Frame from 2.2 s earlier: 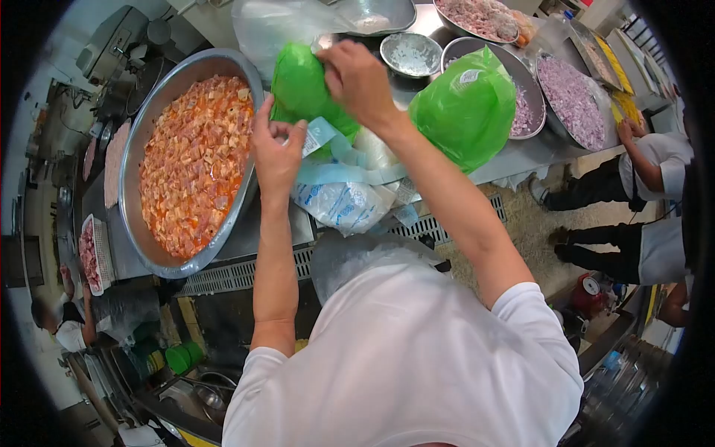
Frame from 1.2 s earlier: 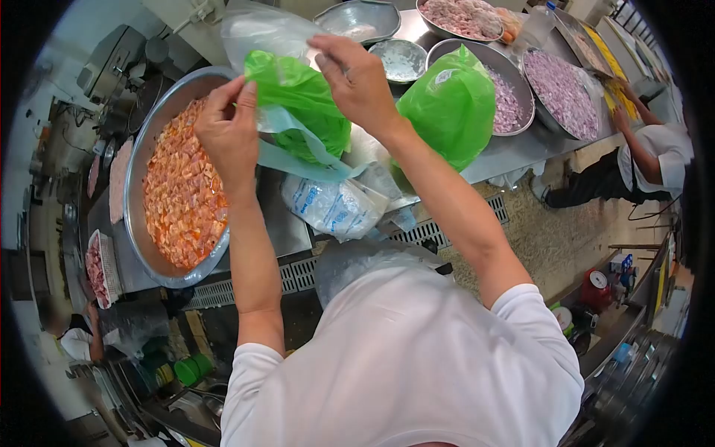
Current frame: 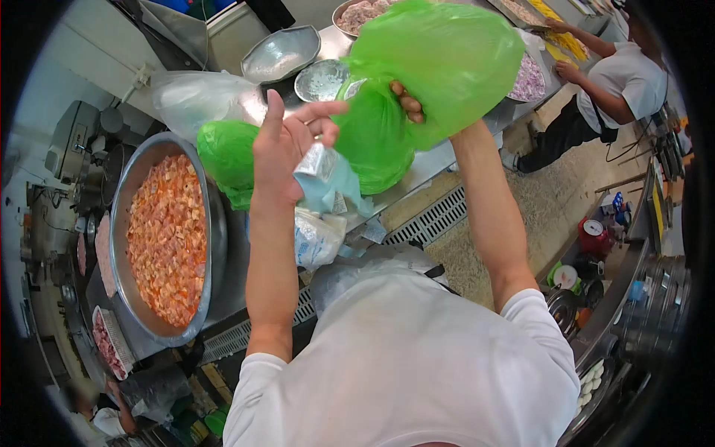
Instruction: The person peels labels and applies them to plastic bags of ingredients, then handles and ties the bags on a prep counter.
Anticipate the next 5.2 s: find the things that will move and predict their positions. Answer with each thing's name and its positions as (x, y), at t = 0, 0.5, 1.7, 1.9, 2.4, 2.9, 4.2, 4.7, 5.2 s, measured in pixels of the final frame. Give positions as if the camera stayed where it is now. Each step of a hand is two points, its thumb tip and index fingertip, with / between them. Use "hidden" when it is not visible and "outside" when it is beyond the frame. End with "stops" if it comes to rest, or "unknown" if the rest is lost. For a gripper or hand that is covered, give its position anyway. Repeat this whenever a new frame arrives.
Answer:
light blue label backing strip: (330, 181) (334, 150) (355, 210) (360, 219) (341, 200) (360, 211) (352, 211) (353, 211) (331, 217)
green plastic bag: (436, 69) (422, 81) (380, 135) (380, 146) (375, 128) (354, 131) (350, 126) stops
white printed label: hidden hidden hidden hidden hidden (343, 134) (348, 177) (340, 167) (340, 167)
left hand: (266, 90)/(338, 103) (301, 69)/(338, 71) (337, 141)/(336, 141) (337, 142)/(343, 141) (304, 162)/(304, 153) (349, 171)/(343, 154) (331, 172)/(312, 143) (330, 171)/(303, 144) (323, 227)/(313, 191)
right hand: (435, 58)/(403, 54) (441, 53)/(428, 45) (437, 160)/(434, 140) (401, 184)/(405, 161) (415, 171)/(414, 141) (378, 192)/(390, 153) (412, 138)/(410, 128) (402, 99)/(395, 97) (342, 231)/(342, 228)

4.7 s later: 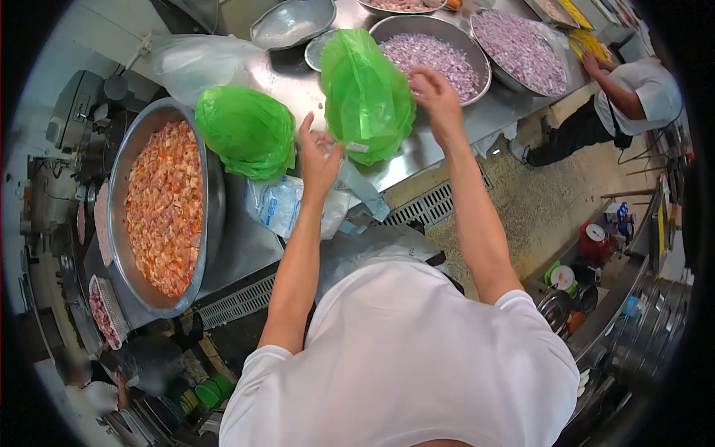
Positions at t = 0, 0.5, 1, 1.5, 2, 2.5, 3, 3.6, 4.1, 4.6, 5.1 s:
light blue label backing strip: (357, 188) (334, 193) (327, 203) (308, 208) (291, 212) (264, 185) (272, 182) (220, 155) (200, 225) (277, 223) (325, 174)
green plastic bag: (246, 131) (246, 131) (246, 131) (246, 131) (246, 131) (246, 131) (246, 131) (224, 122) (243, 116) (385, 141) (364, 80)
white printed label: hidden hidden (326, 201) (305, 206) (289, 212) (241, 80) (236, 102) hidden hidden hidden hidden
left hand: (337, 144)/(309, 114) (325, 203)/(317, 164) (327, 216)/(323, 209) (311, 216)/(311, 208) (287, 219)/(291, 211) (233, 175)/(219, 162) (239, 168)/(217, 152) (153, 134)/(152, 126) (142, 211)/(146, 156) (231, 124)/(270, 101) (318, 96)/(326, 103)
right hand: (420, 75)/(412, 72) (345, 208)/(345, 204) (345, 186)/(344, 173) (319, 210)/(317, 199) (305, 204)/(298, 198) (251, 83)/(250, 76) (250, 127)/(246, 100) (250, 99)/(259, 61) (344, 31)/(304, 42) (411, 66)/(388, 71) (394, 71)/(391, 74)

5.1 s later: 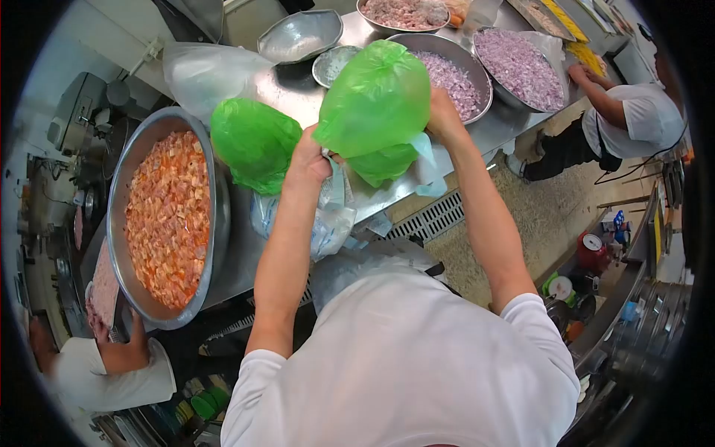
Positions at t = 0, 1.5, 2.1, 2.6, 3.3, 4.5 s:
light blue label backing strip: (335, 190) (338, 176) (341, 211) (325, 225) (311, 235) (280, 200)
green plastic bag: (374, 98) (389, 119) stops
white printed label: hidden hidden hidden (313, 224) (301, 240) (242, 122)
left hand: (330, 114)/(337, 121) (330, 156)/(320, 145) (342, 229)/(334, 208) (316, 237)/(315, 236) (302, 249)/(304, 241) (248, 165)/(217, 155)
right hand: (403, 91)/(400, 93) (416, 140)/(408, 146) (344, 197)/(342, 205) (339, 235)/(340, 223) (319, 238)/(316, 234) (259, 152)/(252, 134)

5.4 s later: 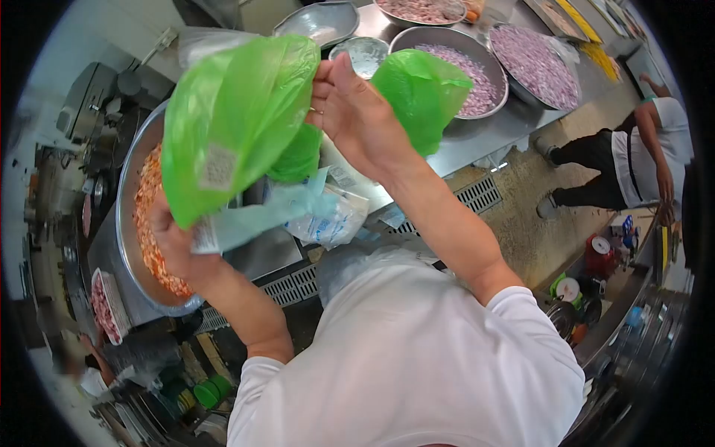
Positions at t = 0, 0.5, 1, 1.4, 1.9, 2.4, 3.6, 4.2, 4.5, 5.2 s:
light blue label backing strip: (263, 216) (322, 182) (362, 160) (353, 119) (361, 154) (361, 147) (372, 180) (357, 199) (342, 204) (319, 212)
green plastic bag: (240, 121) (350, 174) (390, 67) (410, 44) (405, 90) (409, 87) (404, 98) stops
white printed label: (217, 168) (348, 272) hidden hidden hidden hidden (456, 126) stops
white printed label: hidden hidden hidden hidden hidden hidden hidden (358, 202) (334, 191) (314, 203)
left hand: (183, 216)/(181, 190) (313, 165)/(328, 149) (342, 94)/(362, 87) (322, 31)/(358, 23) (339, 96)/(369, 92) (359, 93)/(357, 82) (332, 121)/(342, 124) (350, 214)/(350, 203) (337, 205)/(338, 198) (318, 209)/(322, 206)
right hand: (342, 58)/(289, 79) (420, 109)/(386, 104) (439, 63)/(429, 69) (463, 25)/(448, 25) (435, 112)/(432, 118) (439, 109)/(436, 109) (437, 145)/(430, 147) (361, 194)/(366, 190) (350, 201)/(353, 191) (329, 209)/(330, 202)

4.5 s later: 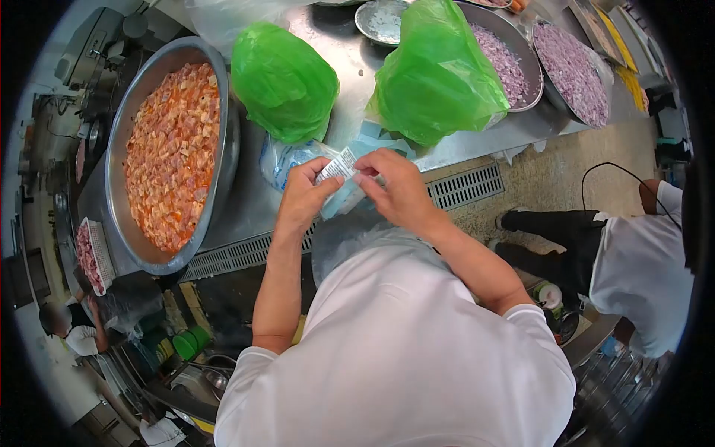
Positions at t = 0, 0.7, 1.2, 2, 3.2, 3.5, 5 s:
light blue label backing strip: (350, 179) (323, 184) (309, 171) (299, 138) (320, 202) (385, 152) (384, 171)
green plastic bag: (284, 83) (284, 83) (284, 83) (284, 83) (402, 223) (449, 78) (434, 71)
white printed label: (343, 163) (319, 174) (323, 122) (268, 50) (463, 60) (498, 71) (473, 53)
left hand: (344, 179)/(346, 171) (322, 182)/(327, 177) (297, 173)/(295, 156) (271, 102)/(238, 88) (295, 107)/(346, 93) (385, 14)/(401, 23) (357, 133)/(360, 113)
right hand: (360, 177)/(364, 167) (335, 183)/(337, 176) (344, 117)/(345, 116) (288, 81)/(288, 52) (468, 107)/(424, 105) (510, 30)/(496, 32) (420, 153)/(416, 160)

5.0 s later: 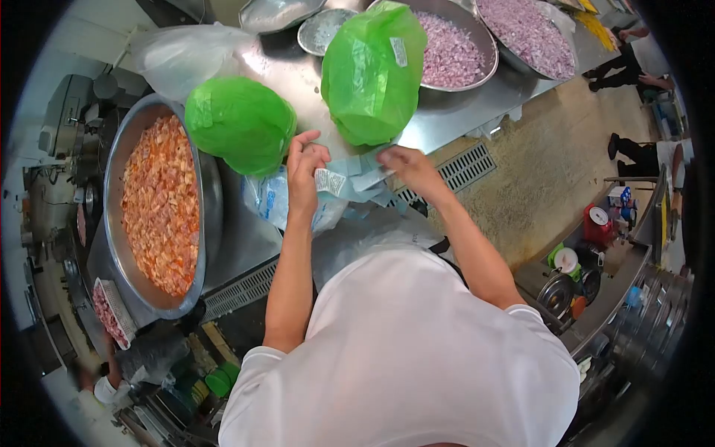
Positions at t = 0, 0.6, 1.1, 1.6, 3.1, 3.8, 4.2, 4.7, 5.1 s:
light blue label backing strip: (352, 181) (328, 194) (319, 202) (312, 194) (303, 202) (259, 179) (254, 183) (268, 182) (264, 185)
green plastic bag: (239, 123) (239, 123) (239, 123) (239, 123) (239, 123) (239, 123) (239, 123) (216, 128) (214, 135)
white printed label: (334, 182) (313, 185) (311, 193) (296, 194) (294, 185) (222, 126) (225, 128) (221, 134) (207, 143)
left hand: (316, 152)/(315, 132) (320, 194)/(323, 187) (318, 199)/(321, 194) (310, 198)/(311, 192) (296, 199)/(290, 195) (228, 160)/(205, 145) (216, 160)/(200, 156) (218, 140)/(203, 143) (208, 152)/(202, 154)
right hand: (384, 154)/(383, 162) (350, 172)/(353, 165) (330, 193)/(332, 188) (332, 183)/(337, 181) (307, 174)/(302, 167) (232, 131)/(225, 119) (238, 142)/(231, 133) (248, 111)/(250, 81) (249, 109)/(246, 91)

